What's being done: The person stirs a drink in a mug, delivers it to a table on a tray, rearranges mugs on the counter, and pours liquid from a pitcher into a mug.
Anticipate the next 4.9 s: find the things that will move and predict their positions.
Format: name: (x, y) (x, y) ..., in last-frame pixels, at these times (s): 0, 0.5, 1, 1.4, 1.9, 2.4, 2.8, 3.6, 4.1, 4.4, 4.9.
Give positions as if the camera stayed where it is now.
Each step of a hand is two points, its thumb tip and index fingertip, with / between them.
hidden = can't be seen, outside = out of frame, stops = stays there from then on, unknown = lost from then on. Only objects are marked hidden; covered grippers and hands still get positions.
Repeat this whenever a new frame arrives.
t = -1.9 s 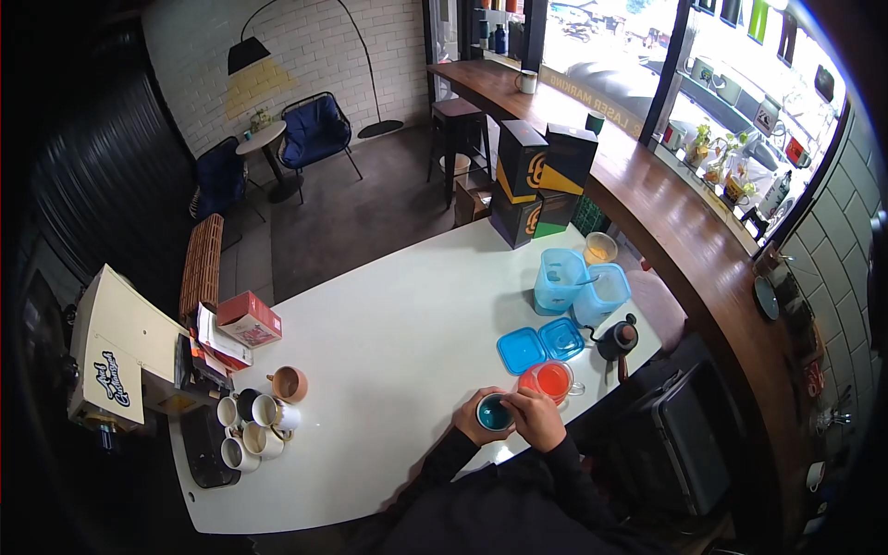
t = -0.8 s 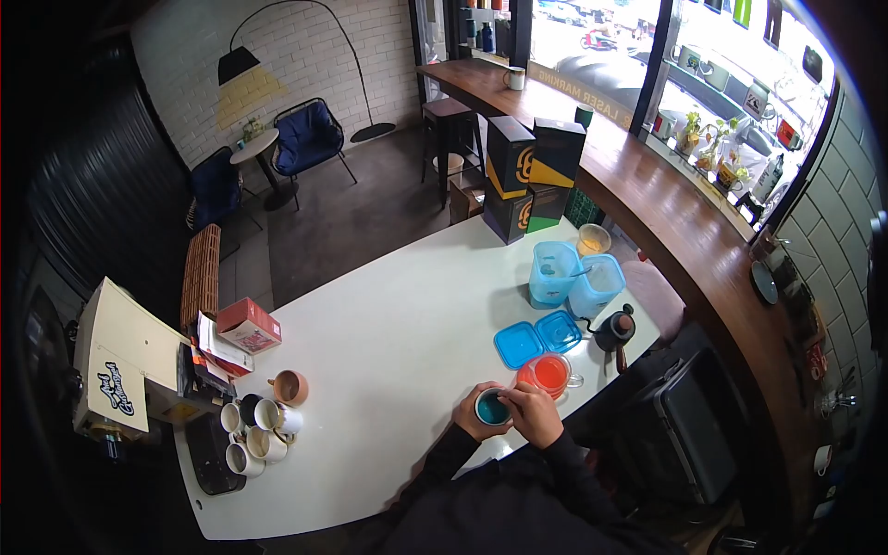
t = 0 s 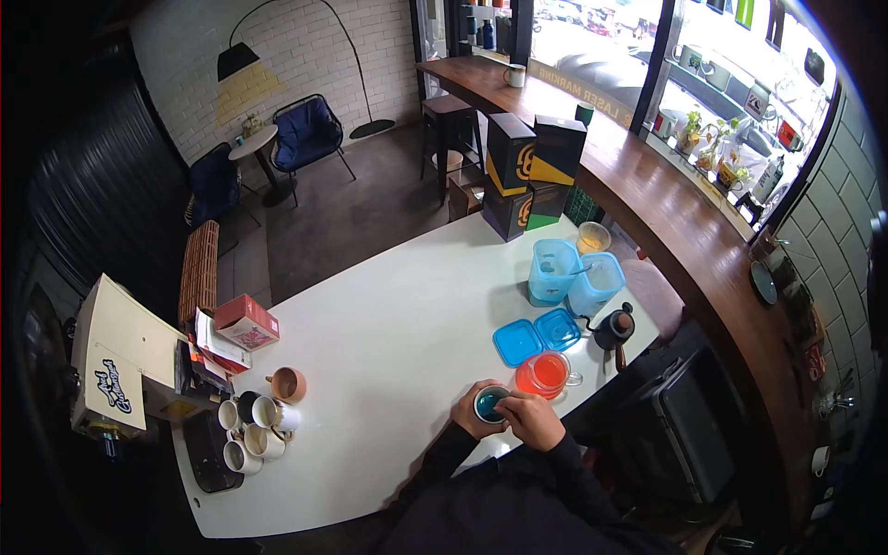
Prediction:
metal spoon: (494, 407) (495, 407) (496, 407) (492, 405) (495, 407) (498, 409) (502, 410) (536, 388) (578, 377) (562, 377) (553, 382)
right hand: (499, 411)/(500, 409) (497, 409)/(496, 405) (502, 409)/(501, 405) (502, 408)/(499, 402) (503, 412)/(500, 408) (497, 408)/(494, 402) (511, 413)/(507, 409) (571, 383)/(561, 386) (609, 374)/(599, 377) (578, 373)/(578, 379) (557, 378)/(561, 380)

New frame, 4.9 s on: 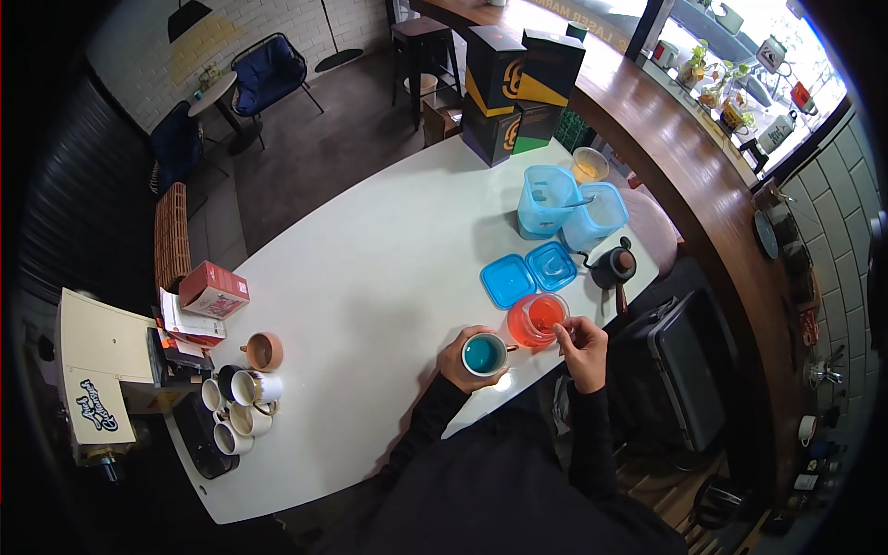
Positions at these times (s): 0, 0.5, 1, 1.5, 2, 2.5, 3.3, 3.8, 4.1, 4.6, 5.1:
blue square plastic lid: (508, 282) (508, 282) (508, 282) (508, 282) (510, 280) (491, 271) (533, 267) (533, 268) (520, 274) (503, 256) (589, 240)
left hand: (503, 369)/(488, 333) (505, 369)/(489, 332) (510, 389)/(482, 319) (487, 299)/(480, 267) (509, 303)/(514, 260) (497, 294)/(494, 252) (530, 290)/(536, 246) (525, 267)/(518, 238) (510, 263)/(499, 243) (503, 252)/(495, 232) (585, 224)/(579, 195)
right hand: (556, 326)/(560, 328) (556, 328)/(559, 329) (604, 318)/(598, 316) (577, 297)/(581, 282) (568, 286)/(576, 265) (568, 287)/(566, 269) (566, 288)/(561, 279) (561, 283)/(556, 278) (545, 274)/(543, 276) (554, 286)/(546, 286) (644, 282)/(631, 272)

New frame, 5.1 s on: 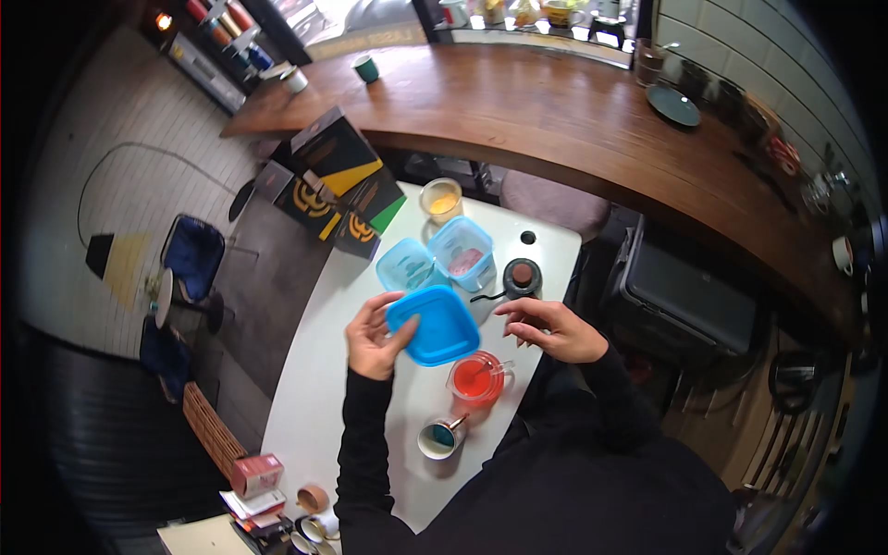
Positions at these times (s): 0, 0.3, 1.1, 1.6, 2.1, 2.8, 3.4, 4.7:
blue square plastic lid: (433, 325) (519, 286) (648, 166) (643, 151) stops
black gooseneck kettle: (522, 279) (522, 279) (522, 279) (522, 279) (522, 279) (518, 283) (517, 285) (441, 374)
left hand: (414, 321)/(397, 293) (508, 271)/(494, 246) (638, 165)/(624, 159) (635, 149)/(616, 147) (572, 150)/(567, 120) (394, 450)/(369, 437) (464, 442)/(413, 415) (462, 434)/(426, 421)
right hand: (513, 324)/(499, 317) (572, 298)/(550, 305) (666, 180)/(660, 181) (658, 168)/(657, 158) (666, 168)/(666, 153) (534, 316)/(515, 258) (531, 311)/(515, 268) (468, 407)/(428, 389)

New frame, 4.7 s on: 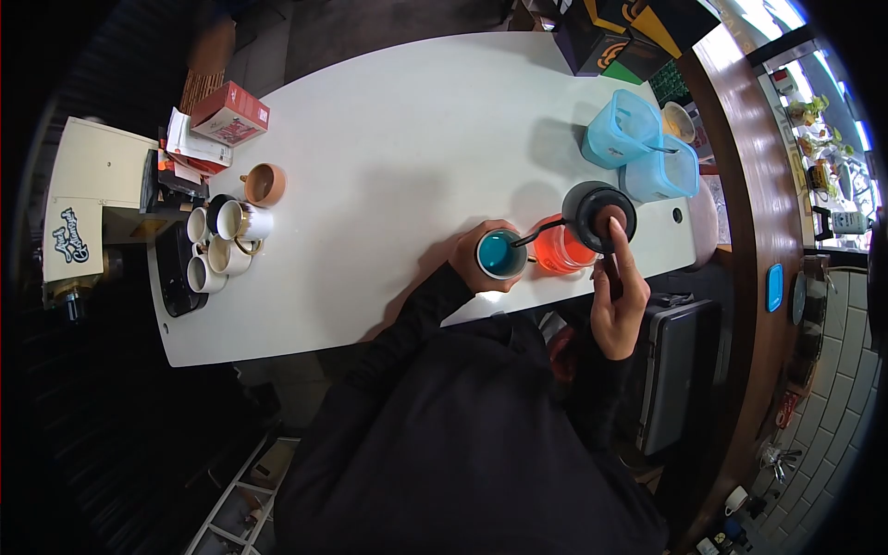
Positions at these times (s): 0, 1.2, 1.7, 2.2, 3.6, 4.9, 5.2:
black gooseneck kettle: (598, 216) (592, 228) (595, 228) (600, 228) (642, 250) (640, 241) (640, 241)
right hand: (606, 268)/(619, 219) (605, 281)/(596, 234) (607, 281)/(598, 234) (609, 278)/(607, 232) (637, 273)/(670, 249) (606, 249)/(611, 249) (623, 252)/(626, 250)

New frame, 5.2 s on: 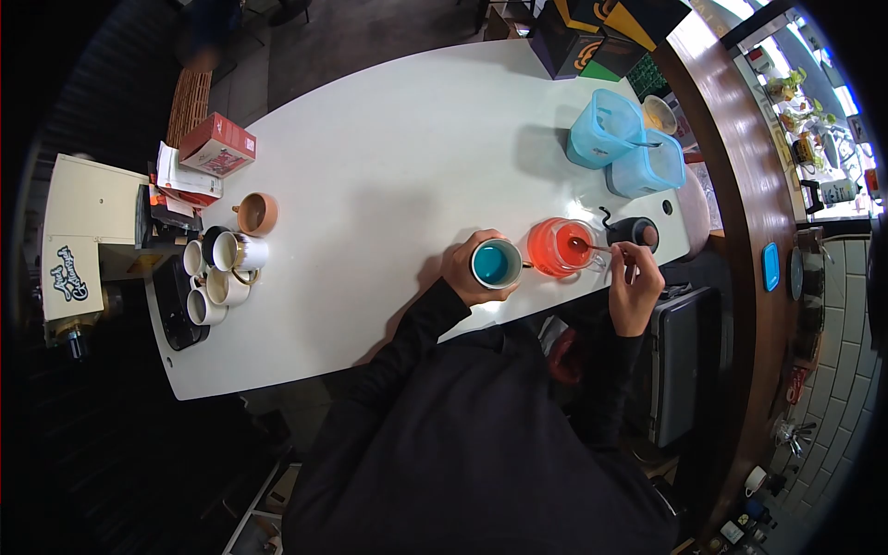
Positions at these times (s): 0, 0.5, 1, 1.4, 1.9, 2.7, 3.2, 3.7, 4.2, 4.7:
metal spoon: (594, 247) (597, 251) (510, 266) (508, 258) (500, 260) (504, 256) (496, 265) (505, 255) (495, 267) (505, 260)
right hand: (616, 250)/(619, 248) (638, 258)/(636, 250) (533, 269)/(531, 257) (523, 265)/(520, 252) (514, 266)/(509, 255) (518, 263)/(513, 250) (506, 270)/(501, 261) (520, 260)/(515, 252) (509, 271)/(503, 261) (521, 265)/(517, 256)

